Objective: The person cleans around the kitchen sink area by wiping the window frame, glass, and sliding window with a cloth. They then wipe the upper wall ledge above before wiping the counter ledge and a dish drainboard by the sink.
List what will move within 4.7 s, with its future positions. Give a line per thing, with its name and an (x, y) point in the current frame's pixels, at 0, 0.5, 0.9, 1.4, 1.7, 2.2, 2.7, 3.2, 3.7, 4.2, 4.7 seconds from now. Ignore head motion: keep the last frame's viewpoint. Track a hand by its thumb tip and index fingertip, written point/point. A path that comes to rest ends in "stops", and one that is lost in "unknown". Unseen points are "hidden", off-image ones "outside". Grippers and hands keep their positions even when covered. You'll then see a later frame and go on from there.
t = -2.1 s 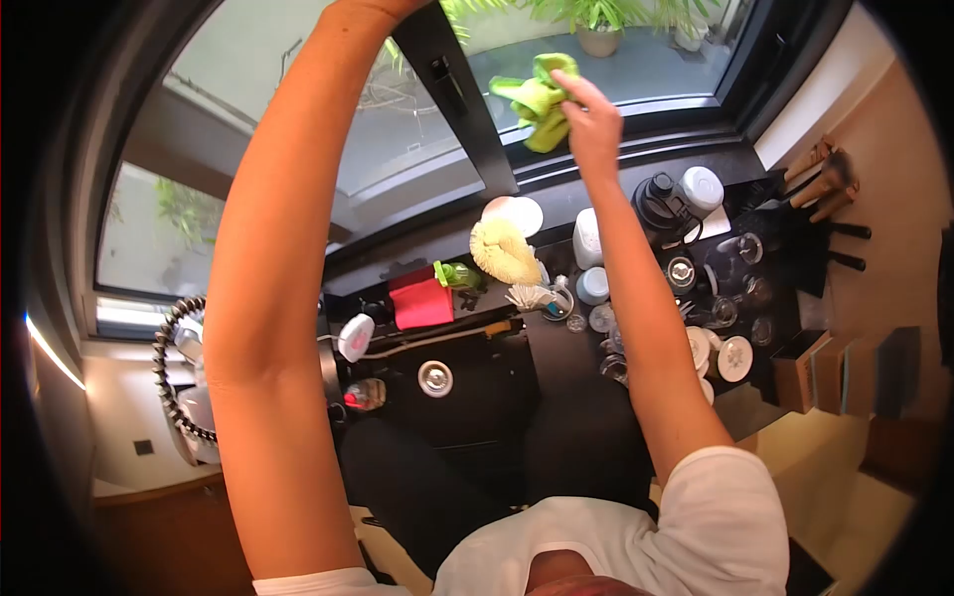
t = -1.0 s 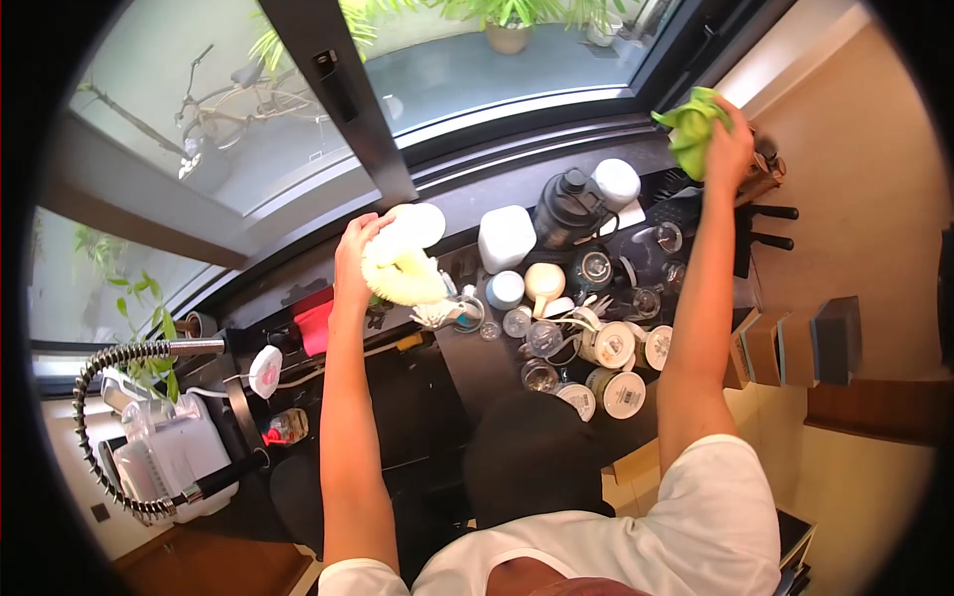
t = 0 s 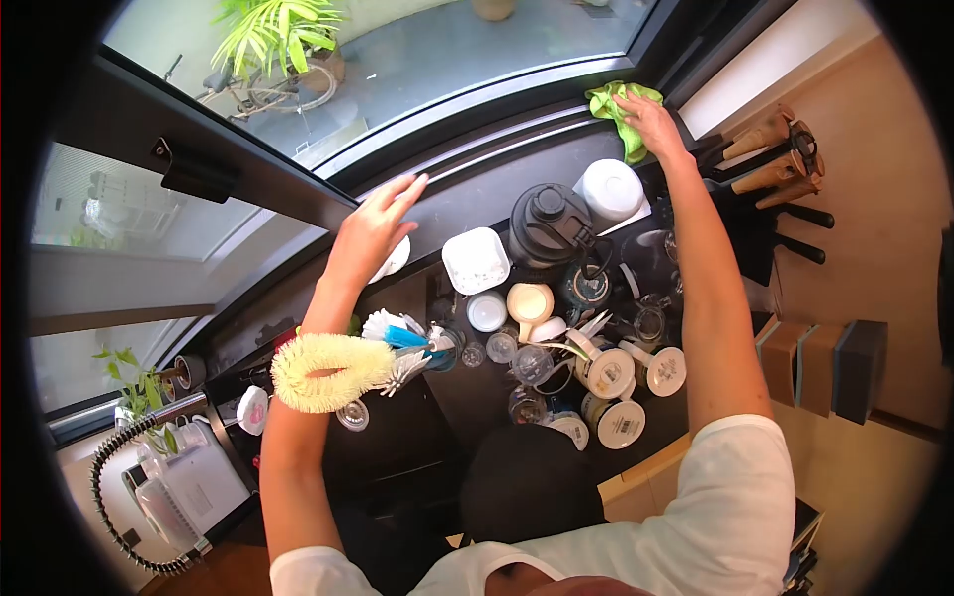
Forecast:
green cleaning cloth: (622, 113) (531, 146) (634, 111) (482, 160) (477, 163) (417, 193) (422, 199) (407, 213) (442, 189) (545, 146) (663, 128)
left hand: (408, 226)/(419, 182) (413, 198)/(434, 156) (414, 193)/(432, 153) (413, 191)/(420, 156) (393, 204)/(396, 164) (372, 257)/(369, 218) (365, 266)/(359, 228) (361, 274)/(354, 237) (381, 238)/(377, 201) (397, 205)/(397, 199) (404, 200)/(415, 179)
right hand: (626, 119)/(613, 94) (530, 135)/(503, 124) (631, 97)/(624, 97) (468, 147)/(471, 145) (458, 152)/(466, 150) (403, 178)/(391, 181) (402, 186)/(394, 185) (393, 203)/(375, 196) (427, 189)/(408, 186) (538, 140)/(510, 141) (664, 107)/(656, 102)

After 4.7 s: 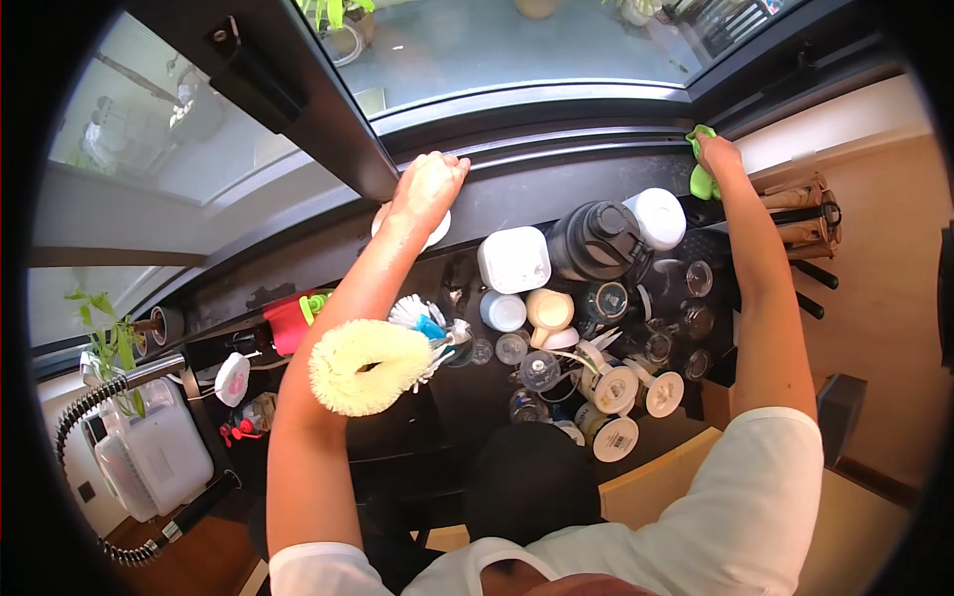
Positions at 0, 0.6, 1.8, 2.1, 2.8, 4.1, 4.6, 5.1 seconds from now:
green cleaning cloth: (701, 164) (689, 158) (580, 178) (529, 189) (510, 194) (459, 199) (462, 200) (458, 215)
round white dish with cord loop: (417, 226) (417, 226) (417, 226) (417, 226) (417, 226) (390, 236) (360, 228) (358, 229)
left hand: (447, 180)/(463, 160) (444, 180)/(468, 158) (449, 178)/(466, 159) (450, 178)/(463, 162) (460, 171)/(458, 172) (385, 268)/(394, 235) (349, 253)/(352, 225) (350, 251)/(354, 226)
right hand: (707, 145)/(699, 138) (697, 138)/(694, 131) (581, 186)/(566, 171) (541, 189)/(536, 178) (515, 199)/(483, 182) (464, 200)/(463, 194) (451, 218)/(443, 209) (424, 245)/(414, 238)

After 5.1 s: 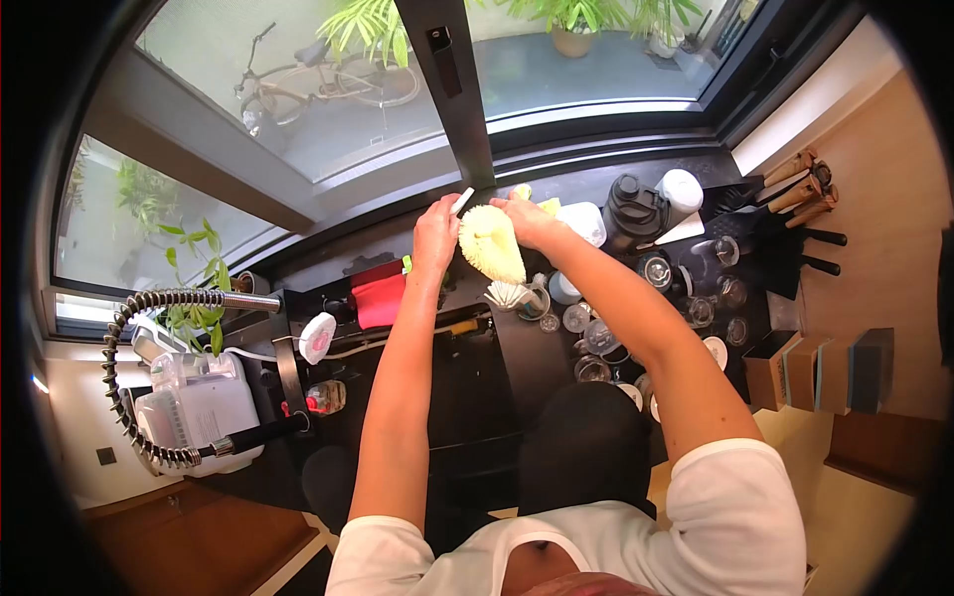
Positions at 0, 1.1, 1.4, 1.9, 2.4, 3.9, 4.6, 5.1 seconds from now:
green cleaning cloth: (534, 201) (523, 163) (522, 150) (560, 98) (302, 275) (335, 272) (381, 247) (352, 260)
round white dish with cord loop: (461, 201) (485, 208) (488, 210) stops
green pump soap bottle: (407, 265) (407, 265) (407, 265) (407, 265) (407, 265) (442, 301) (456, 285) (461, 282)
left hand: (455, 216)/(459, 197) (480, 226)/(470, 205) (501, 232)/(487, 207) (430, 228)/(415, 205) (286, 278)/(279, 256) (346, 285)/(326, 269) (391, 253)/(389, 238) (361, 260)/(352, 252)
right hand: (507, 224)/(499, 220) (549, 153)/(539, 146) (564, 151)/(551, 133) (609, 98)/(623, 53) (338, 256)/(296, 236) (434, 283)/(438, 280) (458, 279)/(460, 274) (420, 268)/(419, 247)

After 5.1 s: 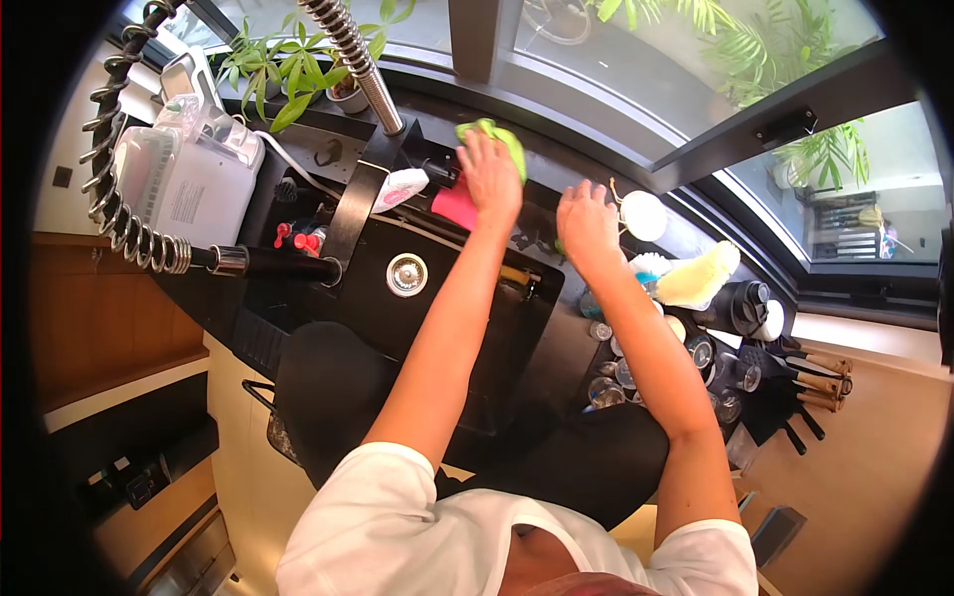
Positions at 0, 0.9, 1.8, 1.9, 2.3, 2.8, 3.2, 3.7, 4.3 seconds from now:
green cleaning cloth: (495, 148) (493, 142) (555, 175) (566, 180) (558, 175) (561, 176) (516, 161) (510, 151) (509, 149)
left hand: (506, 155)/(498, 140) (507, 143)/(497, 133) (578, 190)/(579, 175) (597, 201)/(597, 188) (576, 190)/(580, 181) (572, 188)/(578, 176) (529, 173)/(528, 159) (524, 154)/(523, 144) (523, 151)/(522, 144)
right hand: (567, 213)/(576, 193) (551, 210)/(553, 179) (583, 216)/(601, 200) (585, 218)/(602, 203) (593, 223)/(599, 222) (586, 217)/(591, 214) stops

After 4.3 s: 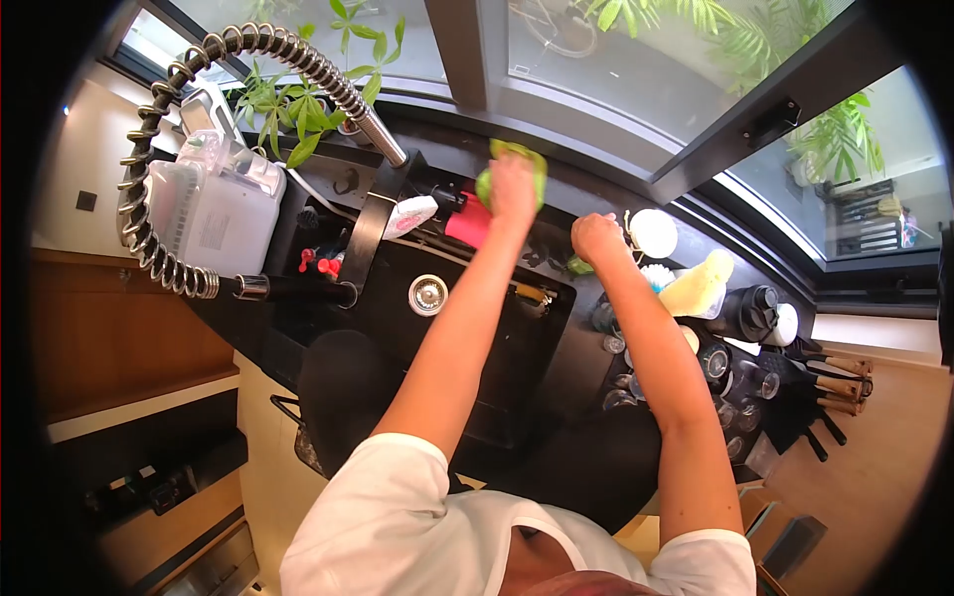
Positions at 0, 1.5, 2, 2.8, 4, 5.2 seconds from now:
green cleaning cloth: (513, 171) (520, 155) (594, 180) (535, 169) outside hidden
left hand: (526, 172)/(526, 165) (510, 144)/(520, 125) (626, 184)/(634, 178) (521, 142)/(532, 131) (496, 12)/outside unknown
right hand: (585, 232)/(595, 226) (584, 237)/(596, 227) (574, 235)/(591, 214) (588, 237)/(595, 227) (579, 234)/(591, 226) (844, 154)/(850, 130)

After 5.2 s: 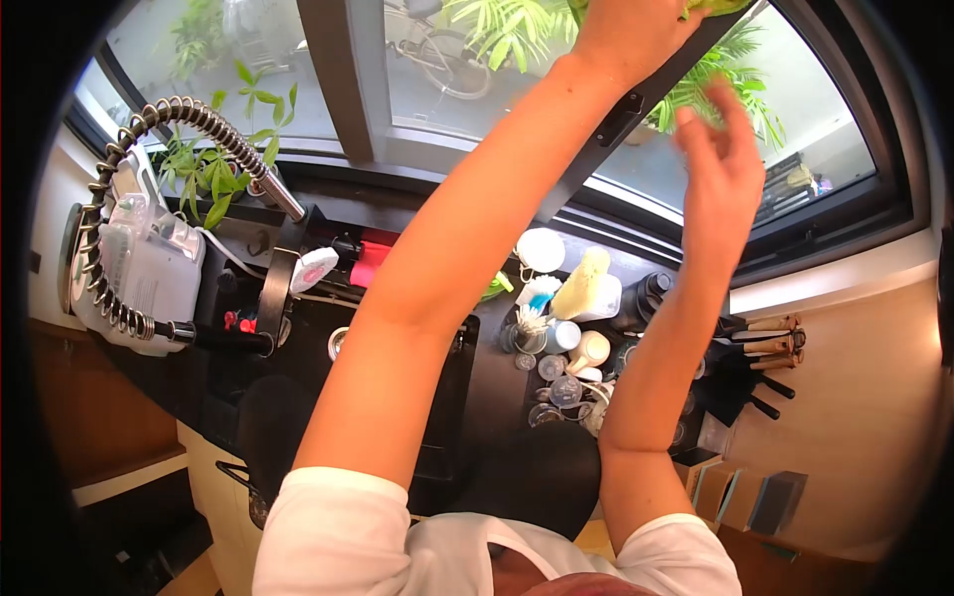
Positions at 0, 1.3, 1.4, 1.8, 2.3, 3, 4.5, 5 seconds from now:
green cleaning cloth: (704, 7) (536, 177) (524, 195) (558, 153) (587, 168) (480, 227) (446, 224) (418, 221)
left hand: outside (516, 200)/(536, 173) (509, 207)/(528, 181) (573, 182)/(589, 175) (569, 192)/(580, 184) (469, 233)/(483, 227) (452, 232)/(458, 225) (419, 233)/(426, 221)
right hand: (669, 117)/(680, 96) (656, 92)/(679, 67) (656, 91)/(679, 66) (656, 90)/(676, 70) (658, 93)/(672, 76) (660, 94)/(672, 74) (659, 92)/(673, 81) (656, 90)/(669, 82)

